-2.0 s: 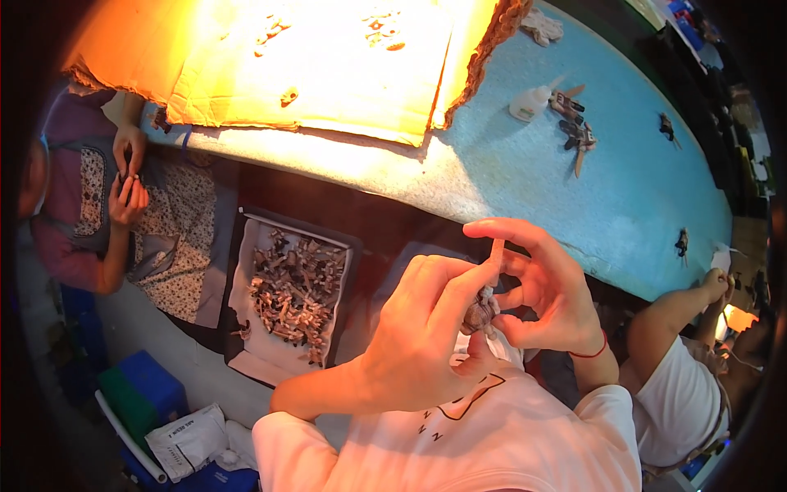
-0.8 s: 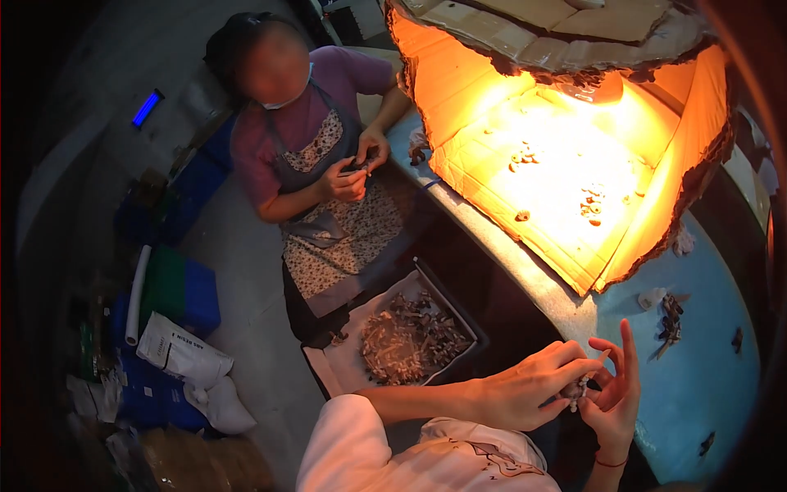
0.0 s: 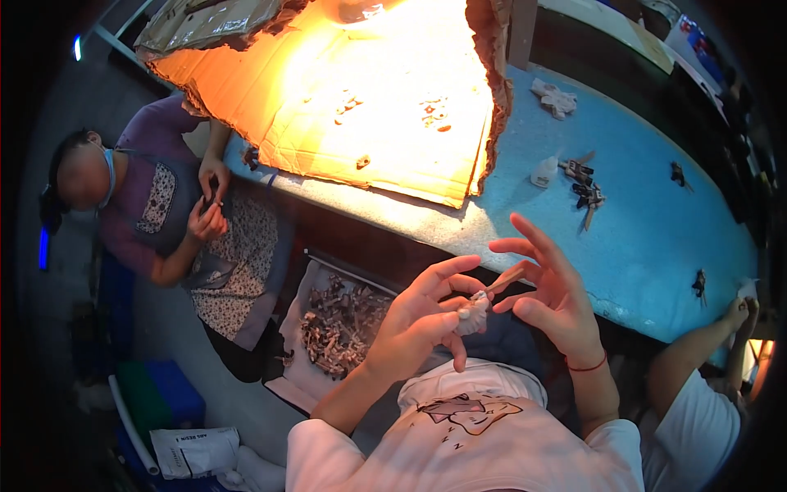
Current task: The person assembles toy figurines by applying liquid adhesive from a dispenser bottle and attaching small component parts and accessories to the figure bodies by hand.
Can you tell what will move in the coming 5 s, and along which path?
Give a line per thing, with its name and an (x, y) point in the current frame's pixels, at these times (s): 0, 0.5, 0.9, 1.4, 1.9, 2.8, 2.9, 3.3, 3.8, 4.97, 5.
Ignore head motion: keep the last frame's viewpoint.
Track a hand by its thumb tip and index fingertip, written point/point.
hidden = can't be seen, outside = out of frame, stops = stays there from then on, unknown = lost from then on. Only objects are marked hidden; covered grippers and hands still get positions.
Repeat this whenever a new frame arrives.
toy figurine with tan sword: (473, 314) (488, 326) (496, 341) (497, 350) (501, 353) (506, 332) (509, 332) (517, 336) (513, 339) (526, 350) (526, 352)
left hand: (459, 320)/(476, 264) (452, 310)/(497, 293) (455, 319)/(508, 321) (462, 334)/(509, 330) (478, 362)/(516, 332) (478, 342)/(512, 310) (486, 347)/(512, 308) (505, 346)/(491, 323) (502, 340)/(503, 327) (516, 368)/(512, 346) (517, 372)/(511, 347)
right hand: (508, 316)/(517, 220) (503, 334)/(508, 304) (512, 333)/(517, 316) (514, 334)/(519, 322) (514, 342)/(521, 330) (510, 358)/(534, 297) (509, 356)/(531, 302) (510, 356)/(539, 327) (504, 356)/(530, 329) (508, 363)/(535, 339) (508, 365)/(535, 341)

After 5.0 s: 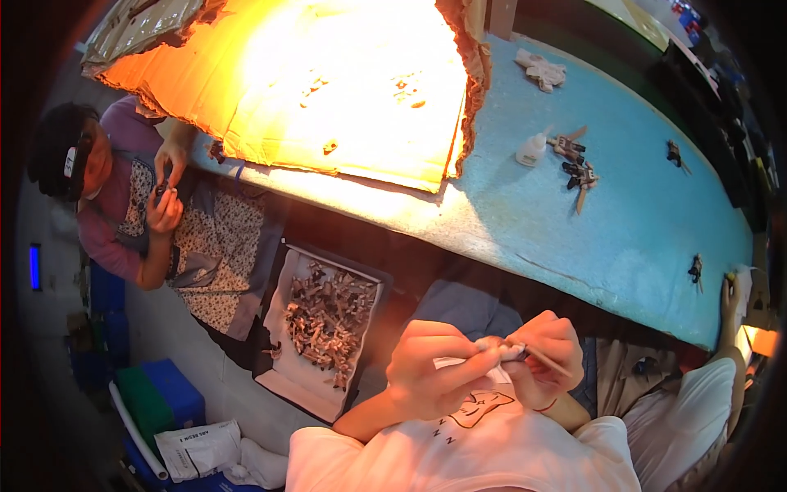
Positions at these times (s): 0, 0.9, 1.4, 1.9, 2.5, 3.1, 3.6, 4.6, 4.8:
toy figurine with tan sword: (507, 352) (496, 333) (506, 335) (509, 337) (504, 338) (510, 333) (504, 319) (473, 294) (457, 289)
left hand: (497, 374)/(488, 348) (501, 362)/(506, 319) (501, 358)/(516, 325) (506, 358)/(516, 324) (502, 360)/(510, 327) (508, 355)/(519, 321) (504, 326)/(498, 293) (480, 320)/(475, 288) (461, 316)/(449, 282)
right hand: (488, 364)/(517, 339) (516, 360)/(562, 262) (517, 362)/(521, 301) (525, 370)/(530, 295) (519, 365)/(525, 298) (527, 357)/(531, 290) (506, 335)/(527, 278) (501, 308)/(491, 248) (488, 301)/(477, 241)

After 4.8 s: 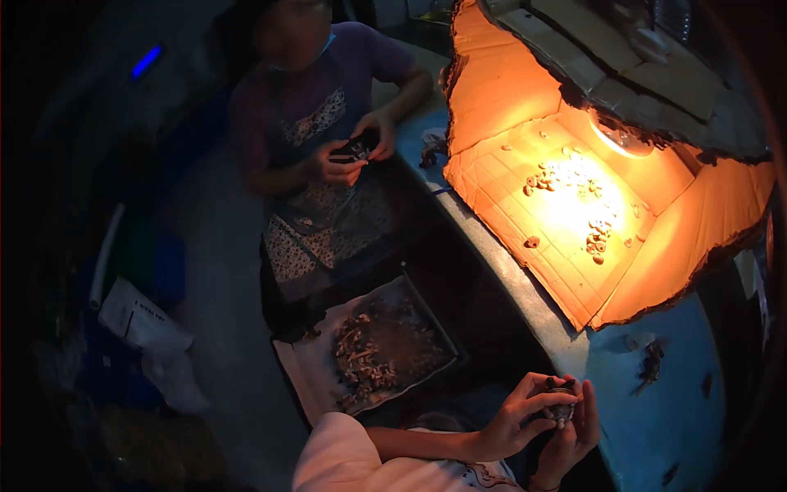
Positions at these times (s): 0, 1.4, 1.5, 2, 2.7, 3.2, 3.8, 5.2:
toy figurine with tan sword: (561, 405) (545, 392) (542, 392) (541, 389) (547, 395) (546, 395) (539, 396) (563, 406)
left hand: (553, 424)/(574, 398) (537, 411)/(553, 384) (535, 411)/(550, 384) (535, 411)/(550, 385) (542, 417)/(559, 391) (541, 414)/(559, 390) (536, 416)/(549, 392) (538, 382)/(570, 406)
right hand: (568, 423)/(586, 381) (550, 406)/(573, 373) (548, 406)/(571, 374) (551, 406)/(577, 367) (554, 416)/(584, 376) (552, 417)/(583, 375) (541, 418)/(575, 377) (562, 420)/(584, 410)

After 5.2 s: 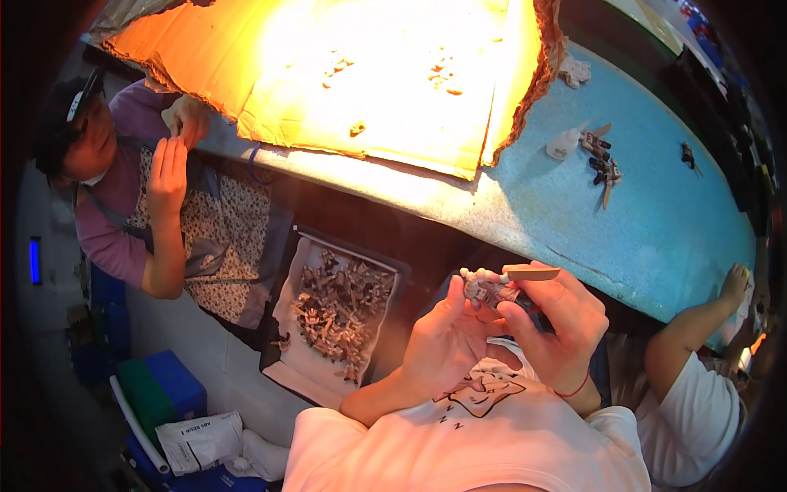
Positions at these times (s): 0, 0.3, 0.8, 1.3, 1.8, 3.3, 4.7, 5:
toy figurine with tan sword: (489, 290) (490, 298) (482, 293) (330, 338) hidden hidden hidden hidden
toy figurine with tan sword: (606, 172) (606, 172) (606, 172) (606, 172) (606, 172) (545, 267) (481, 278) (497, 280)
translucent glue bottle with long nozzle: (562, 144) (562, 144) (562, 144) (562, 144) (562, 144) (562, 144) (619, 250) (649, 318)
left hand: (440, 277)/(501, 282) (446, 280)/(498, 284) (440, 274)/(483, 282) (311, 335)/(332, 332) (331, 366)/(333, 366) (552, 267)/(554, 246) (483, 293)/(488, 273) (500, 293)/(488, 277)
right hand: (500, 307)/(520, 282) (500, 318)/(521, 295) (484, 316)/(494, 272) (472, 319)/(459, 286) (469, 312)/(468, 283) (562, 283)/(573, 237) (623, 258)/(610, 245) (644, 340)/(644, 309)

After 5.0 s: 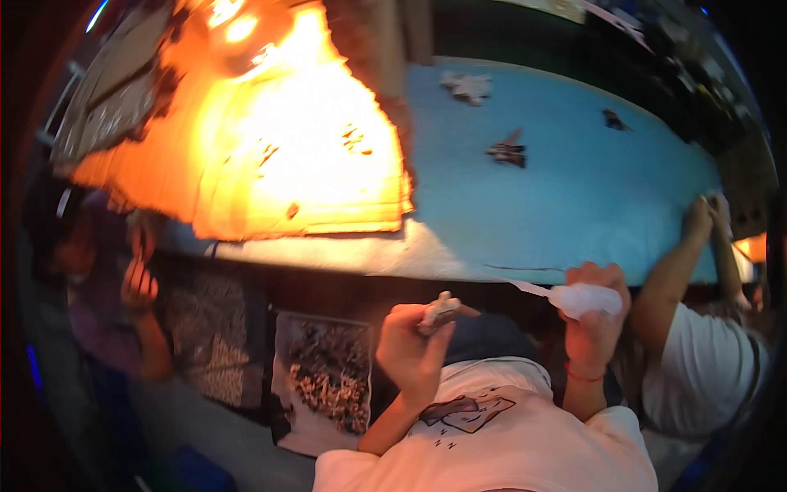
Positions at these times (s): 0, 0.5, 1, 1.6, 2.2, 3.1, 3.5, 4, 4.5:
toy figurine with tan sword: (440, 312) (417, 335) (411, 339) (411, 342) (408, 344) (402, 351) (409, 362) (410, 365) (397, 366)
translucent glue bottle with long nozzle: (583, 300) (553, 360) (537, 373) (533, 378) (529, 384) (542, 378) (547, 377) (538, 392) (526, 397)
left hand: (443, 323)/(425, 314) (423, 332)/(399, 340) (417, 343)/(395, 344) (415, 342)/(395, 347) (414, 343)/(396, 347) (411, 349)/(385, 353) (424, 364)/(392, 361) (419, 366)/(399, 363) (412, 373)/(378, 364)
right hand: (583, 323)/(582, 291) (540, 380)/(564, 335) (527, 388)/(549, 357) (518, 392)/(537, 367) (516, 404)/(534, 372) (524, 397)/(536, 369) (537, 396)/(548, 365) (527, 421)/(542, 379) (514, 420)/(534, 387)

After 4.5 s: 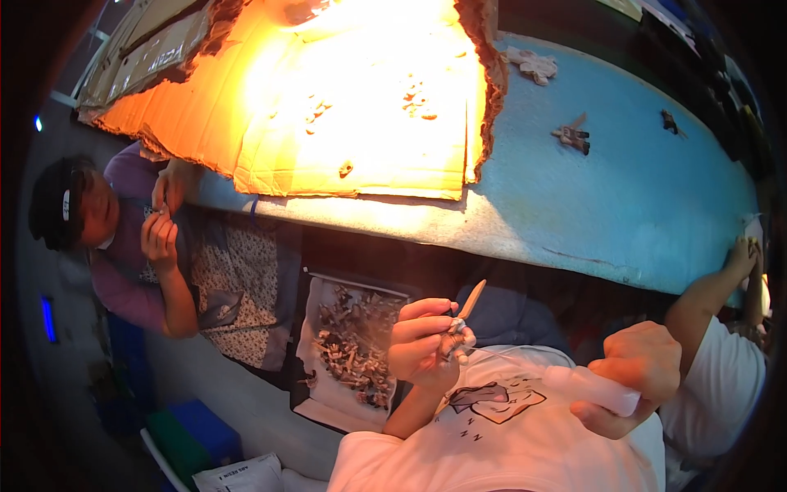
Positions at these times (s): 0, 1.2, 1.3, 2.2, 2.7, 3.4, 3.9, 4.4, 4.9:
toy figurine with tan sword: (455, 341) (448, 338) (448, 337) (448, 335) (450, 334) (445, 332) stops
translucent glue bottle with long nozzle: (590, 389) (586, 379) (587, 378) (593, 382) (574, 394) (572, 389) (569, 386) (575, 386) (579, 380)
left hand: (469, 350)/(434, 337) (466, 333)/(434, 335) (466, 333)/(433, 335) (468, 331)/(433, 334) (471, 331)/(438, 333) (466, 331)/(433, 330) stops
right hand: (571, 412)/(594, 379) (559, 398)/(591, 372) (559, 398)/(591, 372) (569, 403)/(592, 372) (555, 416)/(578, 381) (552, 413)/(575, 378) (549, 404)/(575, 376) (550, 404)/(576, 376) (562, 406)/(586, 374)

